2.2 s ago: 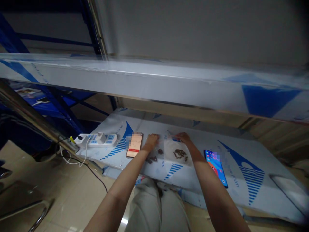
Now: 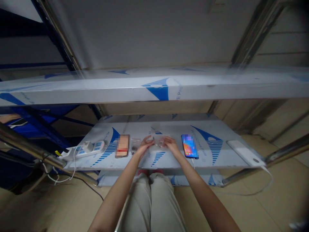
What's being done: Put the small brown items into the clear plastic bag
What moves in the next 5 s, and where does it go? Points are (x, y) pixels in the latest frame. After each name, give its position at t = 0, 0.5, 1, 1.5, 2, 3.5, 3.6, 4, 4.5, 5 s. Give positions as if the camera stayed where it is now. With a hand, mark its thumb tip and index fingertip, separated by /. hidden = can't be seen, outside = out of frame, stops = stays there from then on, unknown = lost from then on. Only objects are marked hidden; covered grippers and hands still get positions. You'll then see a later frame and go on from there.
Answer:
small clear plastic bag: (157, 141) (160, 134) (163, 135) (163, 138) (161, 142) (154, 130) (154, 129) stops
small clear plastic bag: hidden hidden hidden hidden hidden (138, 144) (138, 144) (138, 144) (148, 152) (154, 157)
left hand: (153, 142)/(152, 136) (157, 132)/(156, 129) (161, 134)/(161, 129) (161, 139)/(161, 138) (158, 146)/(158, 146) (139, 144)/(140, 141) (139, 144)/(140, 141) (137, 141)/(138, 140) (149, 153)/(149, 154) (155, 154)/(155, 157)
right hand: (162, 140)/(160, 138) (166, 136)/(165, 135) (167, 140)/(166, 140) (167, 138)/(166, 139) (165, 145)/(164, 146) (156, 129)/(157, 128) unknown

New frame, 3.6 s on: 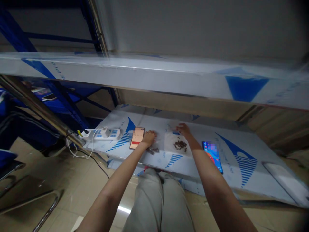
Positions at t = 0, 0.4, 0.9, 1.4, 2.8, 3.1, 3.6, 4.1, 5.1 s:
small clear plastic bag: (154, 140) (154, 140) (165, 153) (173, 160) (180, 137) (179, 134) (181, 136) (183, 143) (178, 156)
left hand: (155, 141)/(156, 137) (153, 137)/(154, 136) (168, 154)/(167, 155) (176, 158)/(174, 160) (178, 137)/(176, 134) (177, 135)/(176, 131) (180, 135)/(179, 130) (180, 145)/(180, 144) (180, 163)/(176, 164)

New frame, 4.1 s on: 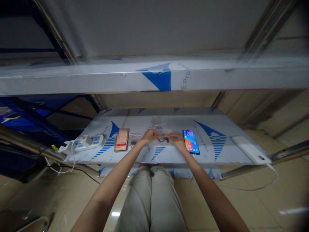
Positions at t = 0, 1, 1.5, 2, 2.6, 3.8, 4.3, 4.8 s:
small clear plastic bag: (163, 135) (156, 147) (152, 146) (156, 121) stops
small clear plastic bag: hidden hidden hidden (135, 139) (137, 141) (152, 154) (154, 151) (157, 140)
left hand: (160, 138)/(160, 137) (156, 153)/(154, 155) (149, 150)/(151, 150) (135, 141)/(137, 138) (134, 140)/(135, 140) (155, 152)/(154, 154) (151, 148)/(152, 152) (154, 139)/(151, 132)
right hand: (168, 136)/(167, 136) (157, 149)/(157, 149) (152, 150)/(152, 150) (156, 122)/(158, 120) (148, 137)/(145, 139) (154, 151)/(154, 150) (158, 148)/(158, 149) (162, 142)/(159, 137)

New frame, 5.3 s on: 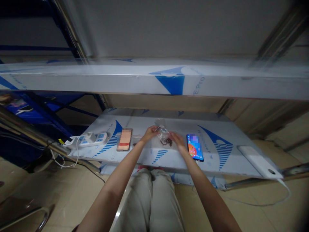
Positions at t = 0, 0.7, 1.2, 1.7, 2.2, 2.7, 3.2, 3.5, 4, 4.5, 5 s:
small clear plastic bag: (163, 133) (166, 131) (167, 134) (164, 137) (162, 143) (158, 146) (154, 144) (156, 133) (159, 125) stops
small clear plastic bag: hidden hidden hidden hidden hidden hidden hidden hidden (136, 140) (144, 142) (148, 151)
left hand: (161, 133)/(159, 129) (165, 132)/(165, 128) (164, 135)/(164, 133) (160, 138)/(161, 137) (157, 148)/(157, 146) (159, 154)/(158, 155) (155, 154)/(154, 155) (140, 140)/(142, 137) (136, 140)/(137, 136) (142, 142)/(142, 139) (149, 153)/(148, 154)
right hand: (172, 134)/(169, 133) (171, 137)/(170, 137) (171, 136)/(171, 137) (169, 140)/(169, 140) (166, 150)/(166, 150) (161, 153)/(162, 152) (155, 153)/(156, 153) (157, 138)/(158, 138) (162, 124)/(166, 123) (145, 142)/(145, 138) (154, 146)/(154, 143)

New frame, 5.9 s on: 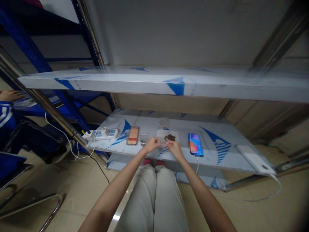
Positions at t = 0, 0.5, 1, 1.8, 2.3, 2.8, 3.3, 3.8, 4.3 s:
small clear plastic bag: (163, 146) (167, 139) (169, 129) (170, 130) (169, 133) (164, 138) (160, 138) (161, 129) (164, 124)
left hand: (161, 144)/(160, 146) (164, 137)/(164, 136) (168, 130)/(166, 126) (168, 130)/(169, 127) (167, 134)/(167, 134) (163, 141)/(162, 140) (160, 145)/(158, 145) (144, 138)/(146, 136) (143, 139)/(144, 134)
right hand: (165, 144)/(164, 145) (170, 138)/(170, 137) (174, 130)/(173, 130) (172, 134)/(172, 135) (172, 134)/(171, 135) (167, 141)/(167, 141) (160, 145)/(159, 144) (163, 131)/(162, 132) (166, 122)/(168, 119)

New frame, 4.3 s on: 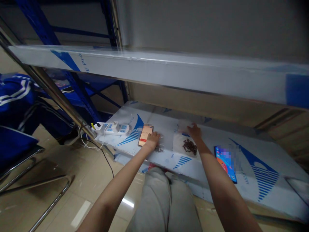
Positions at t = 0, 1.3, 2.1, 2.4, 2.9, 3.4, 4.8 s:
small clear plastic bag: (159, 142) (176, 155) (186, 167) (185, 165) (190, 153) (190, 138) (193, 140)
left hand: (158, 143)/(160, 137) (177, 159)/(174, 159) (190, 168)/(183, 169) (184, 162)/(180, 164) (187, 154)/(185, 146) (189, 139)/(187, 134) (192, 140)/(191, 139)
right hand: (188, 126)/(191, 123) (183, 154)/(184, 149) (187, 164)/(185, 165) (189, 164)/(188, 165) (197, 154)/(192, 149) (199, 143)/(196, 142) (198, 144)/(196, 144)

